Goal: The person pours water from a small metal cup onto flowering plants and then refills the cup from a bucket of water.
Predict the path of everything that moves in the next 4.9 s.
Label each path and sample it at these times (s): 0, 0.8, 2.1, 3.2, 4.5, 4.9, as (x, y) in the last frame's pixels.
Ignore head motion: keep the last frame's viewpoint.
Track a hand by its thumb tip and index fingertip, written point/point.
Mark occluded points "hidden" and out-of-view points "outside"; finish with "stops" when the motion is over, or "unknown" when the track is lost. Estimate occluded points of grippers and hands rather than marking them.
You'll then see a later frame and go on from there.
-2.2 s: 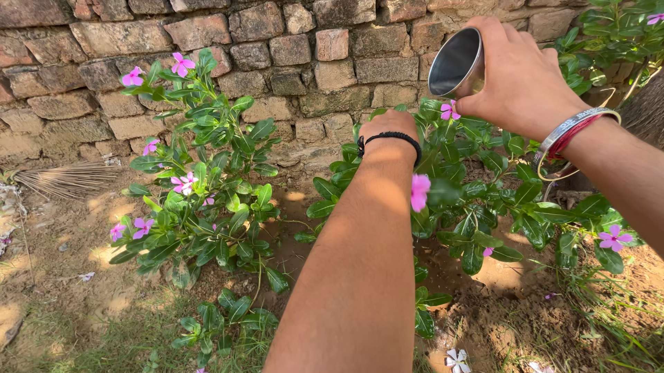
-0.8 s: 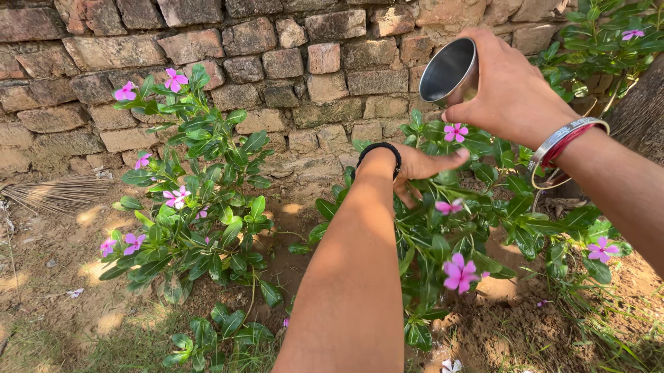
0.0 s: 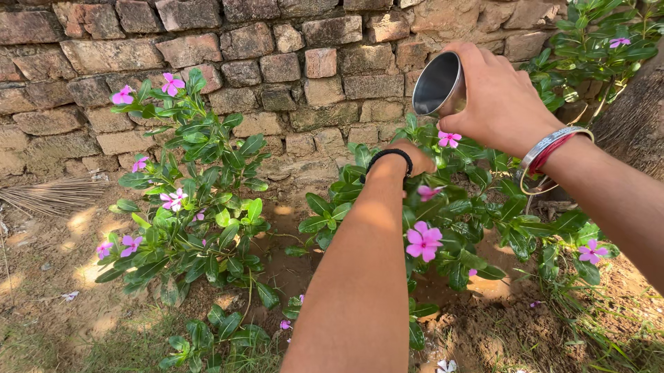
small stainless steel cup: (446, 87) (401, 105) (289, 103) (232, 83) (264, 108) (289, 107)
left hand: (433, 169)/(414, 160) (418, 114)/(405, 80) (318, 103)/(262, 81) (266, 79)/(210, 60) (285, 126)/(241, 87) (297, 130)/(272, 75)
right hand: (444, 127)/(449, 55) (387, 85)/(406, 69) (312, 164)/(324, 85) (259, 181)/(272, 158) (335, 148)/(327, 108) (334, 145)/(338, 130)

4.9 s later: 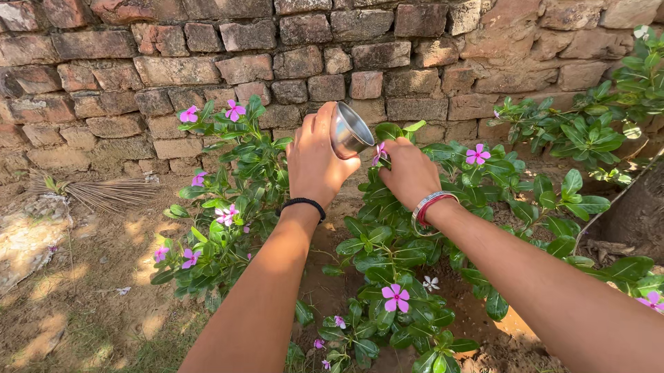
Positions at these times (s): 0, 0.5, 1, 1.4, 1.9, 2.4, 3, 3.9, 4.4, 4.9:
small stainless steel cup: (345, 134) (363, 134) (364, 129) (363, 131) (361, 128) stops
left hand: (350, 155)/(333, 103) (367, 163)/(362, 106) (373, 159)/(360, 100) (362, 155)/(365, 102) (373, 155)/(348, 99) (363, 153)/(359, 99) (368, 157)/(351, 98) (363, 147)/(347, 96) (367, 156)/(364, 99) (358, 142)/(348, 96)

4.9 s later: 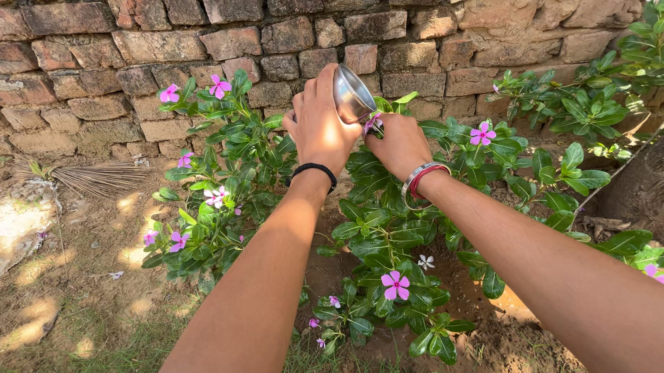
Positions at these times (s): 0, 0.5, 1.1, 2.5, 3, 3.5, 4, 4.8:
small stainless steel cup: (349, 98) (349, 102) (345, 97) (355, 98) (355, 96) (354, 102) (357, 97) (366, 99)
left hand: (346, 117)/(334, 66) (358, 135)/(346, 70) (354, 124)/(330, 67) (357, 132)/(352, 67) (358, 121)/(343, 66) (351, 129)/(347, 72) (363, 129)/(345, 64) (368, 132)/(359, 68)
right hand: (368, 139)/(374, 131) (368, 139)/(377, 130) (366, 138)/(371, 131) (369, 139)/(379, 133) (370, 138)/(374, 129) (369, 136)/(379, 129) (372, 135)/(382, 129) (373, 139)/(388, 133)

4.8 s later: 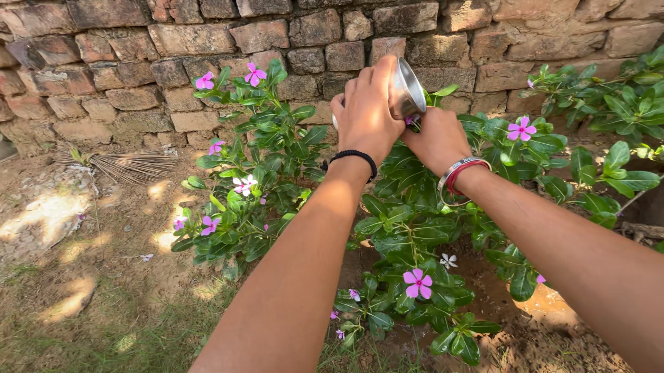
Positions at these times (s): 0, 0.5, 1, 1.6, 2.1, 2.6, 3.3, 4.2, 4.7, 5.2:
small stainless steel cup: (397, 91) (398, 93) (398, 90) (399, 91) (403, 90) (403, 93) (404, 83) (399, 84) (398, 74) (439, 51)
left hand: (399, 126)/(392, 59) (392, 123)/(396, 57) (392, 116)/(402, 54) (405, 127)/(385, 60) (405, 123)/(392, 56) (400, 108)/(403, 52) (406, 116)/(398, 45) (394, 109)/(407, 43) (402, 106)/(383, 37) (467, 18)/(427, 10)
right hand: (402, 133)/(417, 128) (402, 135)/(416, 132) (402, 136)/(415, 128) (403, 132)/(417, 122) (406, 129)/(421, 125) (409, 125)/(417, 117) (403, 125)/(413, 115) (398, 123)/(413, 116) (405, 114)/(418, 104) (423, 77)/(439, 12)

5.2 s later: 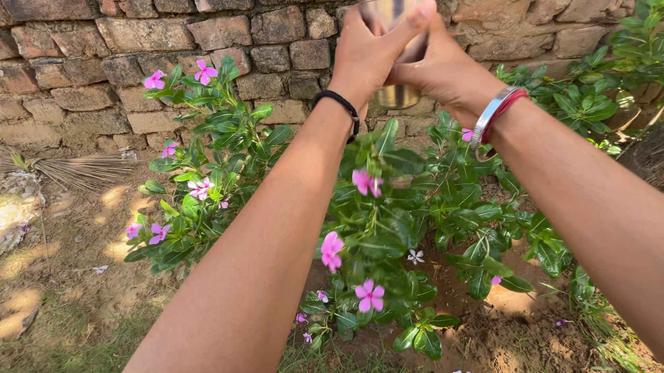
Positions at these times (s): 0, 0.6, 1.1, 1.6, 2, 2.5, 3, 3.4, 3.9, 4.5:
small stainless steel cup: (396, 50) (447, 67) (445, 74) (437, 76) (426, 80) (413, 83) (416, 73) (409, 74) stops
left hand: (421, 17)/(385, 9) (391, 159)/(402, 123) (394, 133)/(404, 122) (398, 138)/(392, 123) (382, 142)/(381, 135) (379, 139)/(379, 135) (379, 140)/(376, 136) (371, 137)/(373, 131) stops
right hand: (380, 75)/(395, 11) (446, 111)/(468, 43) (454, 113)/(460, 47) (447, 110)/(446, 48) (440, 111)/(434, 51) (430, 114)/(421, 55) (427, 113)/(430, 48) (424, 111)/(419, 44) stops

